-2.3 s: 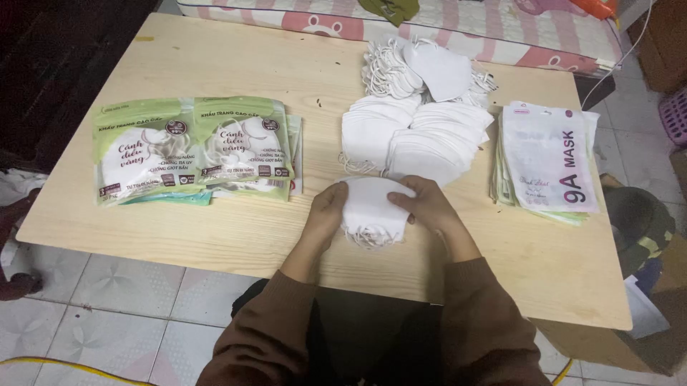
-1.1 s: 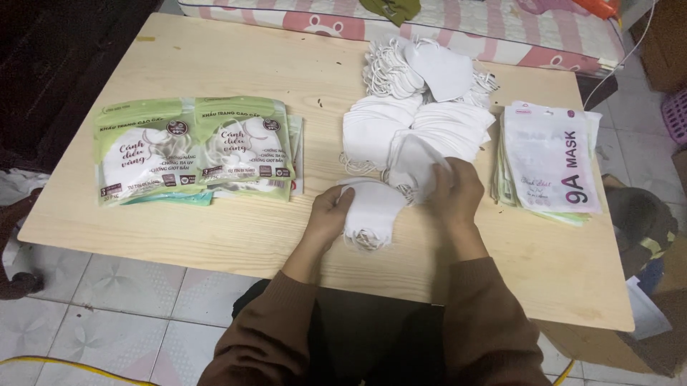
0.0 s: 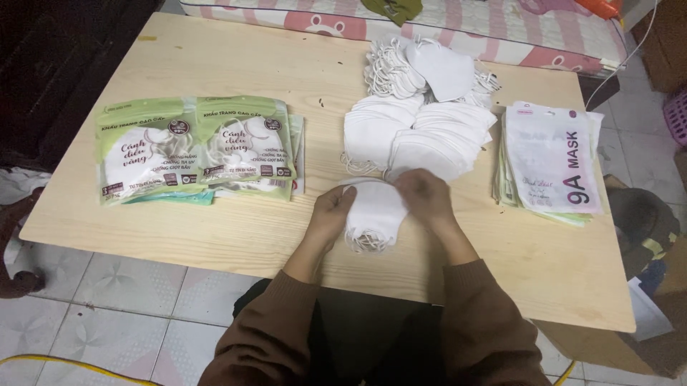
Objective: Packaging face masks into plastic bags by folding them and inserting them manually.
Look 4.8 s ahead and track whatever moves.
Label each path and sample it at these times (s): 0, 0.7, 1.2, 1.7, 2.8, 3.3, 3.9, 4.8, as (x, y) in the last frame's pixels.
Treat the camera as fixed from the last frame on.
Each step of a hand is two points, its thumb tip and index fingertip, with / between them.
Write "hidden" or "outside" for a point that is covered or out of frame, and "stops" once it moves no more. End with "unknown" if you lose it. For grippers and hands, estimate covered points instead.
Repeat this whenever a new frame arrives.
white face mask: hidden (413, 170) (417, 171) (416, 171) (404, 183) (376, 212) hidden hidden
white face mask: hidden hidden hidden hidden hidden hidden (413, 175) (376, 207)
right hand: (398, 183)/(399, 177) (438, 174)/(443, 168) (443, 169)/(454, 161) (430, 178)/(444, 163) (422, 174)/(423, 167) (388, 197)/(390, 187) (435, 180)/(441, 173) (387, 195)/(390, 190)

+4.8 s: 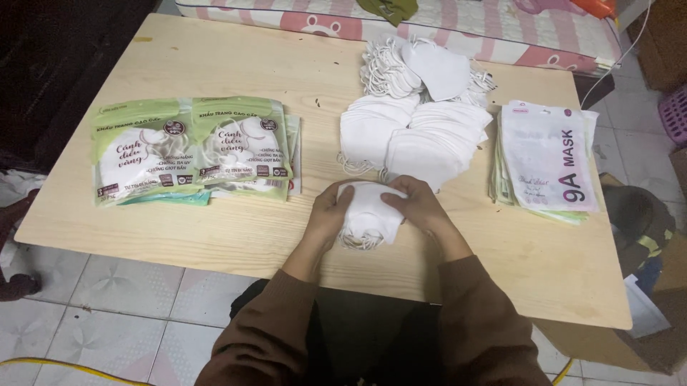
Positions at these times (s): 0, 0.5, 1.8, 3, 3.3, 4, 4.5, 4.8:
white face mask: hidden (412, 163) (370, 203) hidden hidden hidden hidden hidden
small bunch of white face masks: hidden hidden (416, 158) (418, 164) (423, 162) (382, 194) (384, 187) (382, 187)
left hand: (349, 185)/(353, 180) (350, 189)/(355, 183) (345, 185)/(351, 179) (345, 188)/(346, 179) (344, 187)/(347, 178) (338, 186)/(341, 174) (338, 186)/(332, 171) (338, 185)/(334, 170)
right hand: (384, 196)/(387, 190) (428, 180)/(445, 157) (388, 194)/(389, 190) (448, 162)/(451, 159) (461, 159)/(468, 155) (414, 176)/(414, 163) (423, 169)/(422, 159) (412, 176)/(411, 163)

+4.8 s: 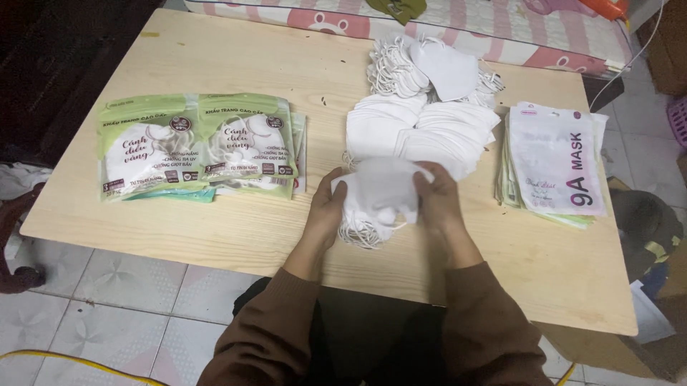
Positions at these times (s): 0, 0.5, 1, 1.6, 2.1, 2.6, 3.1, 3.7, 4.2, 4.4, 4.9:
stack of white face masks: (367, 218) (354, 192) (341, 187) (371, 209) (363, 215) (356, 213) (373, 213) (377, 207) (375, 210) (375, 211) (378, 215)
white face mask: hidden hidden hidden (410, 171) (410, 171) (401, 186) hidden hidden hidden hidden hidden
white face mask: hidden hidden hidden hidden hidden hidden hidden (422, 175) (441, 169) (443, 173) (386, 208)
left hand: (342, 184)/(338, 169) (320, 175)/(317, 158) (310, 169)/(301, 149) (353, 197)/(355, 185) (349, 204)/(356, 195) (350, 199)/(352, 193) (359, 193)/(361, 191) (366, 186)/(369, 184) (361, 190)/(365, 190) (362, 192)/(366, 191) (357, 186)/(366, 189)
right hand: (416, 176)/(415, 164) (409, 173)/(405, 170) (353, 218)/(362, 180) (428, 176)/(446, 156) (438, 176)/(444, 158) (417, 186)/(424, 176) (416, 183)/(422, 173) (443, 172)/(451, 163) (471, 167)/(480, 167) (473, 170)/(485, 164) (406, 190)/(408, 179)

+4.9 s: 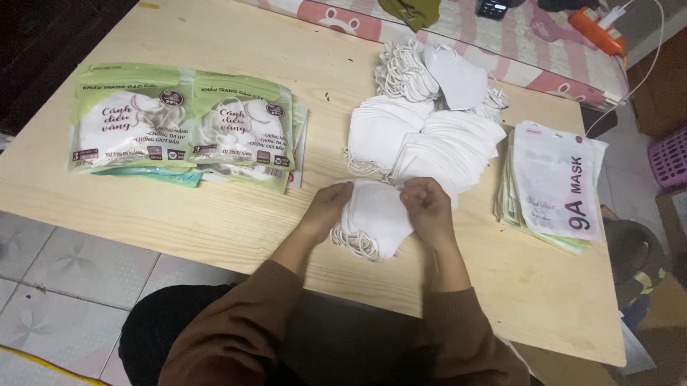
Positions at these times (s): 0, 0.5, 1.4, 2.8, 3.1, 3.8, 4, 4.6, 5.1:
stack of white face masks: (372, 219) (363, 219) (371, 216) (376, 202) (381, 199) (385, 199) (386, 199) (369, 219) (364, 201)
white face mask: (381, 212) (397, 198) hidden hidden hidden hidden hidden hidden hidden
left hand: (354, 184)/(362, 190) (350, 184)/(357, 188) (358, 190)/(360, 188) (338, 173)/(360, 174) (350, 187)/(356, 172) (356, 206)/(360, 168) (361, 204)/(364, 170) (377, 225)/(372, 204) (354, 192)/(357, 181)
right hand: (403, 195)/(407, 184) (436, 185)/(436, 178) (426, 198)/(442, 183) (378, 216)/(385, 206) (360, 229)/(389, 198) (370, 217)/(399, 192) (372, 221)/(391, 199) (376, 229)/(397, 178) (396, 207)/(402, 183)

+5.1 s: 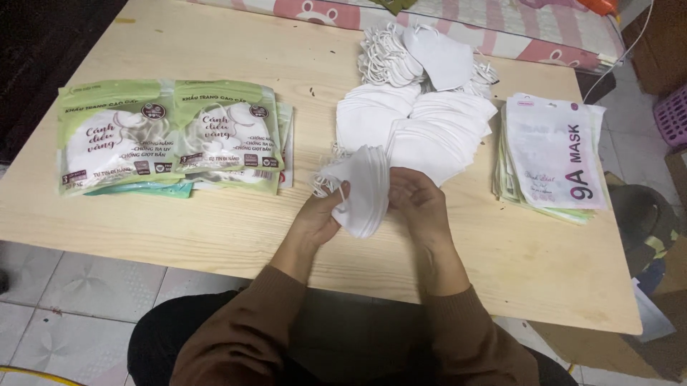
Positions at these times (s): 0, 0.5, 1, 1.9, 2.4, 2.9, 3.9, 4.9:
right hand: (390, 194)/(394, 169) (388, 196)/(392, 168) (387, 201)/(385, 192) (381, 208)/(383, 188) (381, 210)/(384, 187) (382, 205)/(391, 170) (381, 211)/(384, 188) (386, 206)/(392, 172)

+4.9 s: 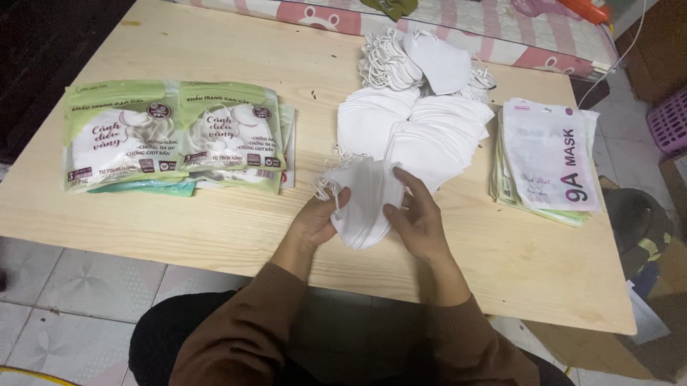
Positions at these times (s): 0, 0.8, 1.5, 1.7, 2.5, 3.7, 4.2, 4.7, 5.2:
stack of white face masks: (364, 202) (365, 205) (365, 204) (365, 205) (379, 196) (350, 173) (343, 173) (346, 171) (333, 179)
left hand: (350, 190)/(356, 174) (354, 194)/(357, 176) (353, 194)/(356, 175) (354, 194)/(358, 177) (364, 196)/(364, 185) (347, 191)/(346, 177) (341, 188)/(342, 173) (348, 184)/(345, 170) (337, 192)/(335, 184)
right hand: (386, 208)/(393, 175) (394, 201)/(388, 188) (392, 206)/(392, 179) (391, 204)/(388, 185) (400, 205)/(430, 158) (396, 214)/(399, 200) (430, 192)/(422, 177) (537, 200)/(532, 198) (535, 192)/(528, 190)

